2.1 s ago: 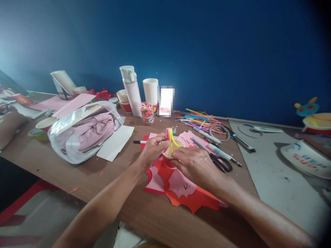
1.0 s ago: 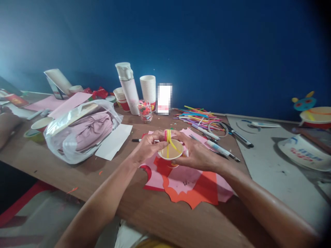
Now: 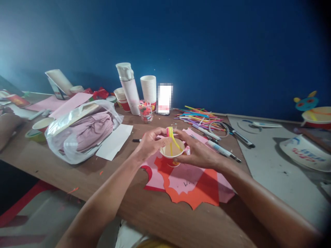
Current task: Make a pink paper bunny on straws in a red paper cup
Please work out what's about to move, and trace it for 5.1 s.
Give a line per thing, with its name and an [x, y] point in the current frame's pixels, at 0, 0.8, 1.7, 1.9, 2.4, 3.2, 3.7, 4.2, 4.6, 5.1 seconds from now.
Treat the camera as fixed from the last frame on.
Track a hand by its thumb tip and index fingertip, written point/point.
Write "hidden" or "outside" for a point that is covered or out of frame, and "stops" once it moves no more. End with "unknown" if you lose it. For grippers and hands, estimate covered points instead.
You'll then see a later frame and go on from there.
red paper cup with attached straws: [172, 151] [171, 151] [160, 153] [160, 153] [160, 159] [161, 157] [161, 157] [161, 160] [165, 163] [167, 163]
pink paper bunny head: [192, 143] [192, 143] [192, 143] [192, 143] [192, 143] [193, 143] [192, 142] [193, 130] [180, 132] [176, 130]
left hand: [172, 139]/[173, 135] [173, 139]/[175, 135] [161, 134]/[161, 127] [162, 136]/[163, 130] [162, 134]/[163, 130] [164, 136]/[165, 133] [164, 135]/[165, 133] [163, 137]/[165, 132] [172, 139]/[174, 134] [173, 141]/[176, 137]
right hand: [176, 159]/[170, 130] [174, 160]/[169, 130] [198, 141]/[197, 143] [198, 141]/[196, 143] [199, 143]/[201, 143] [197, 140]/[205, 144] [194, 146]/[196, 146] [194, 132]/[198, 133] [184, 133]/[185, 133] [180, 129]/[181, 130]

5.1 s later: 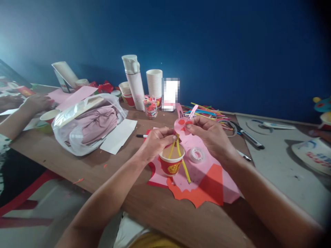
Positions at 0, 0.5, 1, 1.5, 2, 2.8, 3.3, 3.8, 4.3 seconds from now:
pink paper bunny head: [184, 126] [183, 125] [181, 126] [202, 110] [182, 127] [185, 124] [186, 124] [181, 126] [181, 127]
right hand: [187, 126]/[188, 127] [186, 126]/[191, 131] [185, 126]/[189, 131] [203, 114]/[207, 120] [187, 127]/[190, 132] [189, 127]/[190, 134] [189, 126]/[190, 132] [186, 128]/[186, 133] [185, 129]/[186, 134]

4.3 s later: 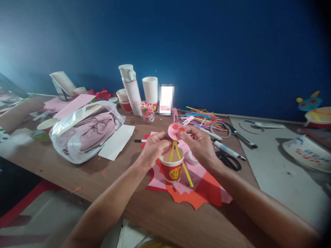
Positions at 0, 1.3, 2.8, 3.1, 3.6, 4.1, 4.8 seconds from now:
left hand: [174, 142]/[177, 140] [176, 137]/[173, 141] [179, 139]/[177, 142] [181, 141]/[179, 140] [179, 140]/[179, 140] stops
right hand: [181, 132]/[181, 137] [180, 133]/[180, 135] [182, 133]/[183, 135] [182, 133]/[183, 136] [182, 133]/[183, 136] [186, 127]/[184, 130] [175, 137]/[176, 138]

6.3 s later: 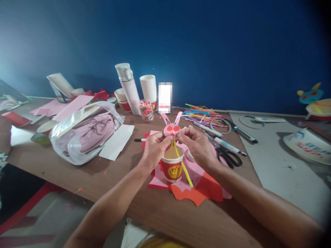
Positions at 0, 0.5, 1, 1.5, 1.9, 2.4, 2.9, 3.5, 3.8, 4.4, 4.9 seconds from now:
red paper cup with attached straws: [172, 166] [172, 166] [173, 166] [175, 166] [177, 165] [180, 169] [178, 169] [177, 170] [176, 169] [176, 172] [176, 172]
pink paper bunny head: [172, 130] [171, 130] [173, 131] [175, 131] [179, 129] [179, 133] [180, 135] [179, 137] [178, 134] [174, 133] [173, 134]
left hand: [177, 137]/[175, 138] [176, 136]/[175, 136] [176, 137]/[174, 140] [176, 138]/[176, 143] [171, 138]/[176, 135] [174, 137]/[175, 136] [176, 138]/[174, 137] [176, 139]/[174, 139] [169, 137]/[172, 138] [174, 137]/[172, 138] [174, 137]/[172, 139]
right hand: [177, 134]/[178, 137] [186, 128]/[178, 134] [176, 134]/[174, 136] [177, 134]/[175, 136] [180, 132]/[180, 134] [178, 137]/[176, 137] [177, 139]/[177, 141] [176, 141]/[175, 139] [176, 137]/[175, 139] stops

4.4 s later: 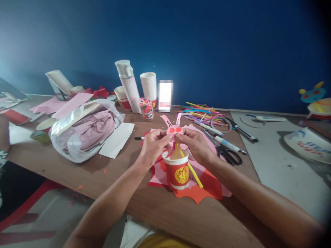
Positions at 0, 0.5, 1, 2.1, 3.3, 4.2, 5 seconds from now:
left hand: [175, 135]/[172, 136] [174, 135]/[172, 137] [173, 137]/[173, 136] [177, 137]/[172, 142] [171, 142]/[173, 142] [176, 138]/[174, 141] [179, 143]/[179, 142]

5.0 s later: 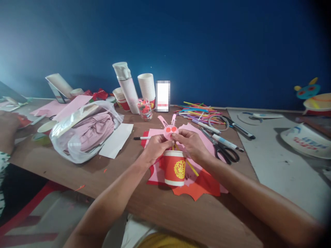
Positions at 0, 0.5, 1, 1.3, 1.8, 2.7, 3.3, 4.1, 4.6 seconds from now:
red paper cup with attached straws: [175, 168] [173, 168] [173, 168] [173, 168] [170, 166] [170, 163] [171, 164] [170, 164] [175, 165]
pink paper bunny head: [171, 132] [166, 129] [167, 130] [166, 132] [160, 130] [156, 128] stops
black-handled scissors: [220, 148] [220, 148] [220, 148] [220, 148] [220, 148] [220, 148] [217, 147] [220, 151] [197, 138]
left hand: [177, 142]/[176, 140] [174, 139]/[175, 138] [174, 139]/[174, 138] [174, 137]/[173, 137] [168, 135]/[166, 135] [164, 132]/[161, 133] [164, 132]/[161, 133] [164, 132]/[161, 134] [162, 129]/[161, 130]
right hand: [173, 134]/[174, 139] [180, 127]/[175, 136] [174, 134]/[175, 138] [174, 136]/[173, 140] [182, 128]/[180, 132] [216, 156]/[216, 152] [221, 155]/[222, 149] [227, 157]/[226, 153] [201, 148]/[194, 144]

